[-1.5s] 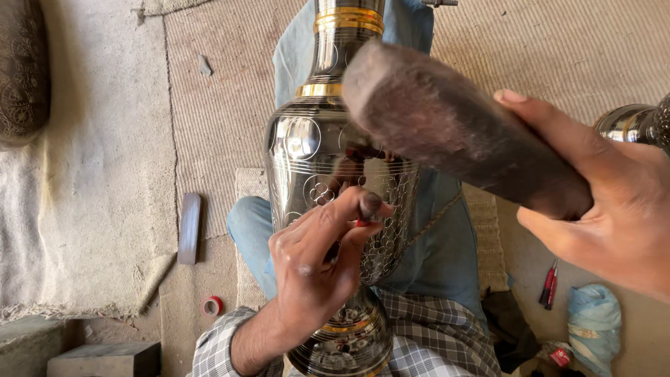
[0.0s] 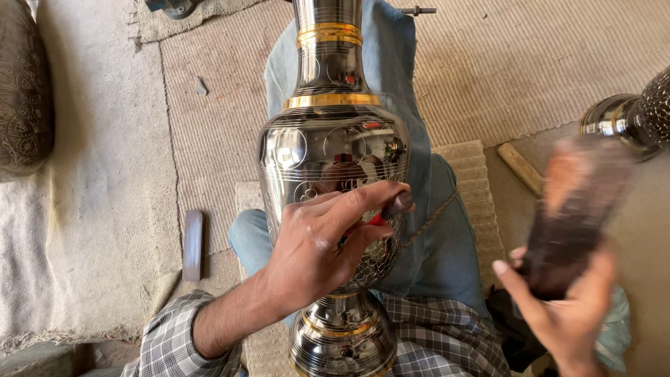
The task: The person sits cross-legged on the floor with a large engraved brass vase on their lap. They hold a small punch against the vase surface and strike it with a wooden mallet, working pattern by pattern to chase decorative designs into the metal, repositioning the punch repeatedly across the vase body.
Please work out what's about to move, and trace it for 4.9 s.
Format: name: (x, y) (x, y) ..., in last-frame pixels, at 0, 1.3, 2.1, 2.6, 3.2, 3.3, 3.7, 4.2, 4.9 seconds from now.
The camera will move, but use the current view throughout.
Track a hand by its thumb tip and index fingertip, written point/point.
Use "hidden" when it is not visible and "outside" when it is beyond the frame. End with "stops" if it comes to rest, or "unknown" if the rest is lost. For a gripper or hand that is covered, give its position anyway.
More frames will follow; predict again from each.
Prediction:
dark wooden mallet: (571, 218) (512, 296) (473, 172) (418, 205) (554, 196) (625, 237) (521, 250) (512, 302) (501, 283)
metal punch with red tape: (388, 210) (427, 269) (378, 218) (391, 222) (407, 227) (411, 227) (431, 244) (436, 283) (428, 266)
left hand: (383, 229)/(395, 182) (403, 273)/(457, 270) (373, 234)/(376, 204) (349, 238)/(326, 233) (391, 239)/(410, 211) (396, 242)/(423, 208) (399, 254)/(454, 232) (408, 283)/(460, 281) (406, 269)/(458, 265)
right hand: (505, 270)/(547, 243) (479, 287)/(496, 288) (522, 229)/(507, 149) (541, 207)/(431, 168) (534, 245)/(576, 199) (536, 255)/(563, 243) (508, 283)/(541, 255) (485, 291)/(498, 291) (496, 281)/(515, 281)

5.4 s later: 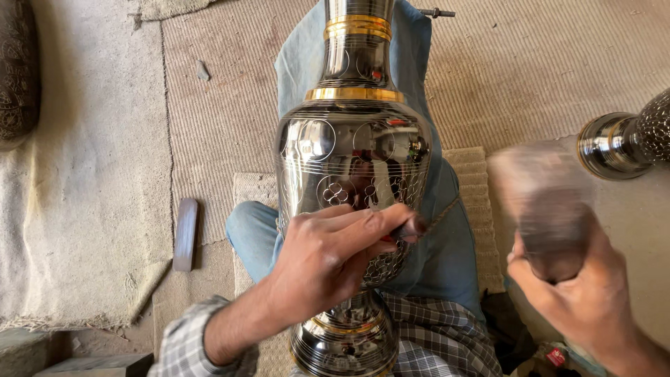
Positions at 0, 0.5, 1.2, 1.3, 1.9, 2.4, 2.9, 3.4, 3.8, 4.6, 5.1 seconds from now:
dark wooden mallet: (546, 209) (415, 204) (418, 195) (429, 205) (564, 278) (588, 327) (503, 204) (404, 166) (418, 171) (553, 249) (521, 275)
metal punch with red tape: (405, 230) hidden hidden hidden (440, 271) (439, 280) (393, 229) (331, 218) (359, 219) (433, 250) (431, 260)
left hand: (389, 242)/(410, 207) (361, 239)/(347, 234) (369, 236)/(350, 233) (378, 234)/(363, 230) (419, 282)/(477, 266) (408, 282)/(470, 277) (389, 241)/(399, 210) (358, 229)/(325, 207) (374, 231)/(358, 220) (410, 250)/(458, 233) (397, 249)/(457, 249)
right hand: (511, 257)/(529, 220) (535, 218)/(439, 164) (516, 217)/(439, 152) (519, 216)/(452, 153) (519, 298)/(551, 274) (519, 292)/(538, 296) (542, 250)/(543, 186) (519, 179)/(436, 112) (517, 199)/(424, 135) (544, 282)/(590, 236) (541, 285)/(566, 268)

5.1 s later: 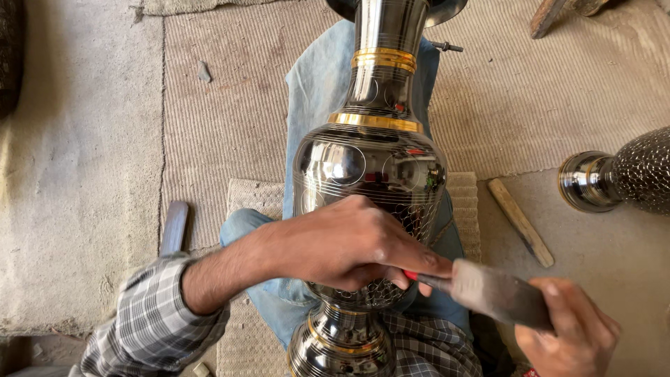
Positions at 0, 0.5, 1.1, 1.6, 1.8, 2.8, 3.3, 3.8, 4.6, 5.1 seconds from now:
dark wooden mallet: (502, 296) (468, 202) (429, 195) (557, 230) (579, 261) (511, 258) (452, 140) (495, 215) (582, 339) (514, 218)
metal punch with red tape: (427, 280) (349, 219) (389, 234) (426, 247) (431, 257) (412, 233) (335, 229) (409, 229) (437, 283) (377, 219)
left hand: (393, 267)/(454, 272) (371, 237)/(361, 207) (378, 242)/(372, 229) (404, 259)/(441, 229) (392, 267)/(448, 240) (401, 241)/(425, 221) (361, 238)/(335, 223) (400, 244)/(421, 205) (404, 278)/(457, 276) (383, 232)/(381, 192)
right hand: (520, 307)/(544, 292) (531, 243)/(503, 178) (521, 212)/(455, 144) (540, 281)/(555, 219) (529, 298)/(544, 259) (506, 284)/(543, 252) (526, 212)/(492, 128) (538, 251)/(539, 178) (495, 305)/(507, 297) (527, 253)/(582, 202)

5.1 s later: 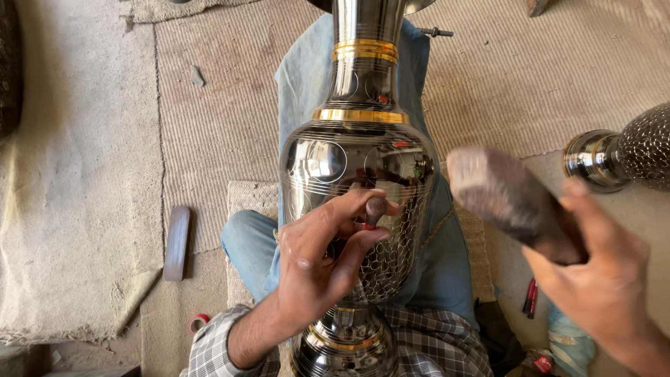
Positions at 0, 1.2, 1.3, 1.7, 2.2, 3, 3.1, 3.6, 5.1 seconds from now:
dark wooden mallet: (516, 204) (488, 179) (487, 205) (527, 242) (540, 297) (597, 275) (505, 251) (534, 301) (466, 214)
metal punch with red tape: (373, 214) (383, 218) (386, 224) (440, 236) (383, 220) (418, 242) (422, 245) (433, 286) (372, 243)
left hand: (380, 227)/(375, 187) (383, 234)/(377, 210) (391, 234)/(399, 198) (411, 249)/(466, 217) (386, 246)/(388, 201) (403, 256)/(438, 224) (404, 258)/(446, 229) (411, 296)/(469, 286) (378, 248)/(376, 220)
right hand: (532, 239)/(585, 185) (546, 220)/(509, 151) (554, 226)/(535, 153) (530, 274)/(558, 238) (428, 262)/(481, 238) (530, 289)/(560, 280) (511, 291)/(548, 269) (489, 300)/(504, 295) (542, 253)/(515, 178)

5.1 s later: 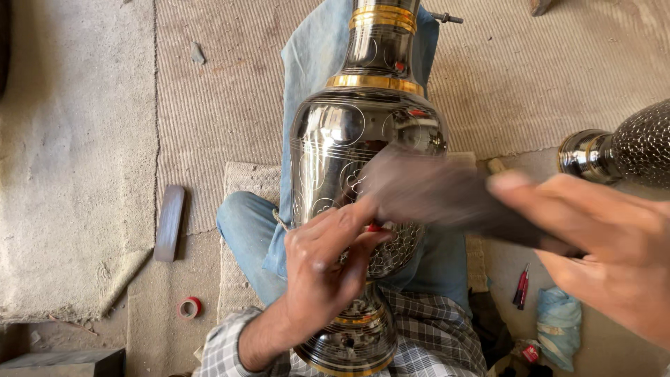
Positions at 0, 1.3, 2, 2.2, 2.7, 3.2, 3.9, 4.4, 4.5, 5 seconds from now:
dark wooden mallet: (466, 202) (539, 273) (603, 342) (506, 306) (563, 216) (440, 192) (620, 265) (567, 344) (547, 342) (519, 324)
metal punch with red tape: (374, 225) (435, 251) (442, 269) (438, 280) (422, 229) (431, 234) (444, 240) (443, 286) stops
left hand: (378, 231)/(380, 201) (405, 253)/(461, 240) (410, 274)/(476, 271) (412, 280)/(479, 286) (403, 242)/(433, 211) (377, 230)/(368, 210) (422, 254)/(468, 233) (413, 282)/(477, 289) (414, 292)/(481, 298) (418, 291)/(484, 300)
right hand: (537, 243)/(517, 166) (524, 291)/(552, 274) (515, 303)/(545, 316) (510, 302)/(533, 313) (530, 264)/(549, 227) (535, 210)/(461, 141) (548, 294)/(599, 265) (521, 315)/(537, 315) (511, 310)/(529, 313) (531, 308)/(553, 311)

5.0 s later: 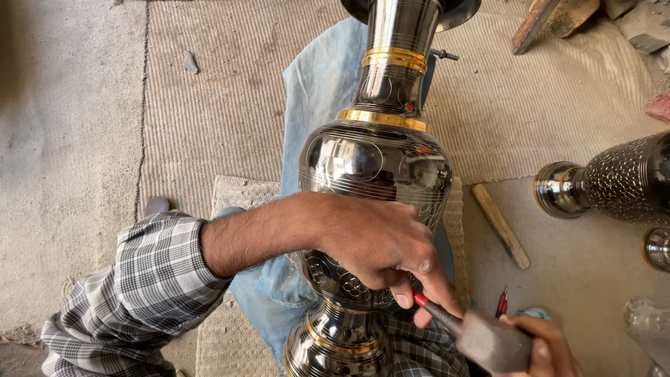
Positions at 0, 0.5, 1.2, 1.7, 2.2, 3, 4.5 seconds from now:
dark wooden mallet: (497, 343) (570, 259) (406, 218) (501, 212) (458, 222) (387, 165) (576, 296)
metal punch with red tape: (435, 311) (427, 263) (413, 251) (404, 242) (389, 249) (327, 239) (442, 268)
left hand: (410, 314)/(474, 325) (388, 271)/(435, 255) (365, 253)/(353, 227) (392, 256)/(411, 220) (391, 254)/(410, 232) (357, 247)/(322, 223) (409, 266)/(465, 262)
right hand: (508, 328)/(528, 331) (520, 290)/(543, 268) (507, 229)/(417, 165) (547, 238)/(556, 195) (527, 246)/(505, 179) (490, 198)/(414, 111) (520, 310)/(569, 288)

